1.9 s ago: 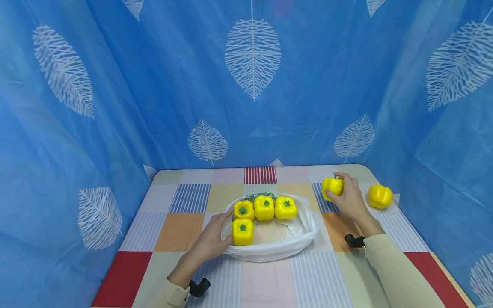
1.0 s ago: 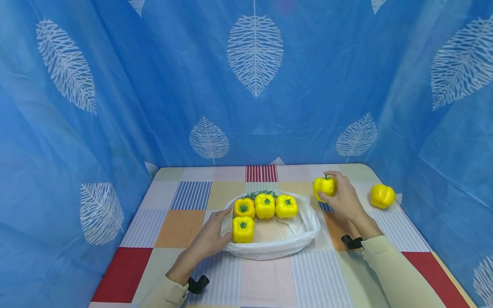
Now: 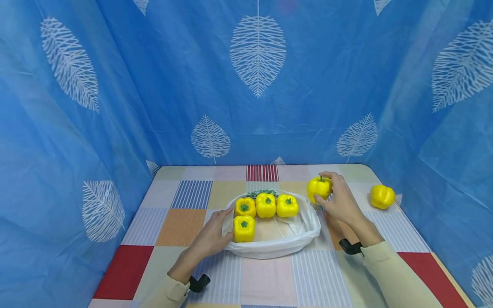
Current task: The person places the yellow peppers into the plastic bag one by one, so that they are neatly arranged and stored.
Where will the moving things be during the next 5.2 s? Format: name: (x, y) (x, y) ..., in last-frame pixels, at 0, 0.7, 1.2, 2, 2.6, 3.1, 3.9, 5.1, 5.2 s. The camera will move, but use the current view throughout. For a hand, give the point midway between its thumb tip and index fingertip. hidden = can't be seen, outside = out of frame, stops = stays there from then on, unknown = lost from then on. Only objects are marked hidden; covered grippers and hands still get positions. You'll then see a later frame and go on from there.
yellow bell pepper: (319, 189) (312, 189) (306, 192) (288, 203) (280, 211) (272, 219) (266, 225) stops
right hand: (321, 186) (315, 187) (308, 190) (289, 199) (280, 207) (271, 220) (266, 227) stops

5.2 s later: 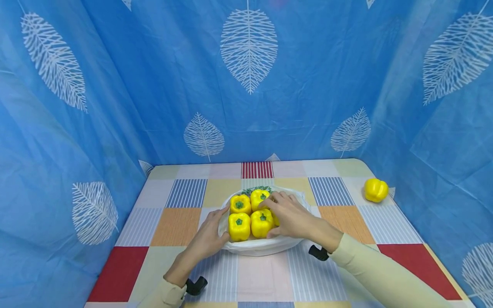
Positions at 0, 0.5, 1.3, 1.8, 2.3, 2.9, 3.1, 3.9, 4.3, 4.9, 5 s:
yellow bell pepper: hidden (280, 213) (280, 210) (280, 208) (281, 202) stops
right hand: (264, 223) (275, 217) (278, 214) (281, 209) (282, 202) (281, 196) (281, 196) (293, 187) (313, 178) (343, 173) (346, 173)

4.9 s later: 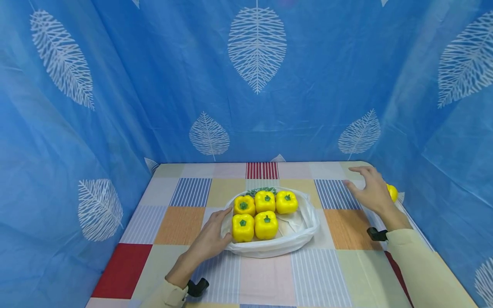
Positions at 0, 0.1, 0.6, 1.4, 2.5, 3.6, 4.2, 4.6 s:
yellow bell pepper: (391, 193) (391, 193) (391, 193) (383, 193) (384, 193) (382, 193) (377, 190) (370, 185)
right hand: (351, 176) (354, 176) (371, 176) (384, 184) (387, 189) (387, 189) (379, 187) (372, 183)

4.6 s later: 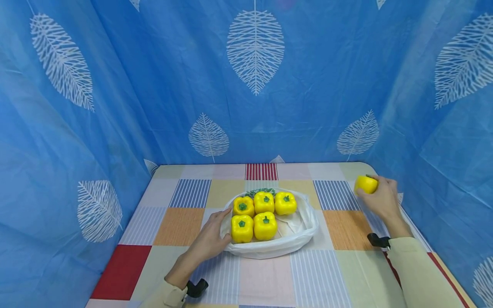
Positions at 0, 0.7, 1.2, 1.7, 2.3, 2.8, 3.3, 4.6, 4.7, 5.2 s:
yellow bell pepper: (367, 186) (355, 179) (347, 178) (340, 179) (327, 185) (316, 193) (306, 202) (293, 215) stops
right hand: (370, 183) (356, 177) (347, 178) (339, 179) (326, 187) (316, 196) (305, 204) (292, 217) stops

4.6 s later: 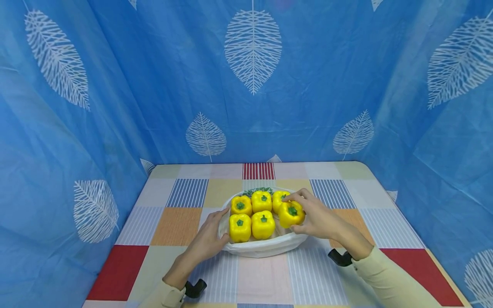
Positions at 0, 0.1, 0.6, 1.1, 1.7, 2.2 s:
yellow bell pepper: (291, 214) (291, 214) (289, 216) (287, 217) (286, 220) (285, 222)
right hand: (289, 216) (289, 216) (287, 219) (287, 219) (284, 222) (283, 224)

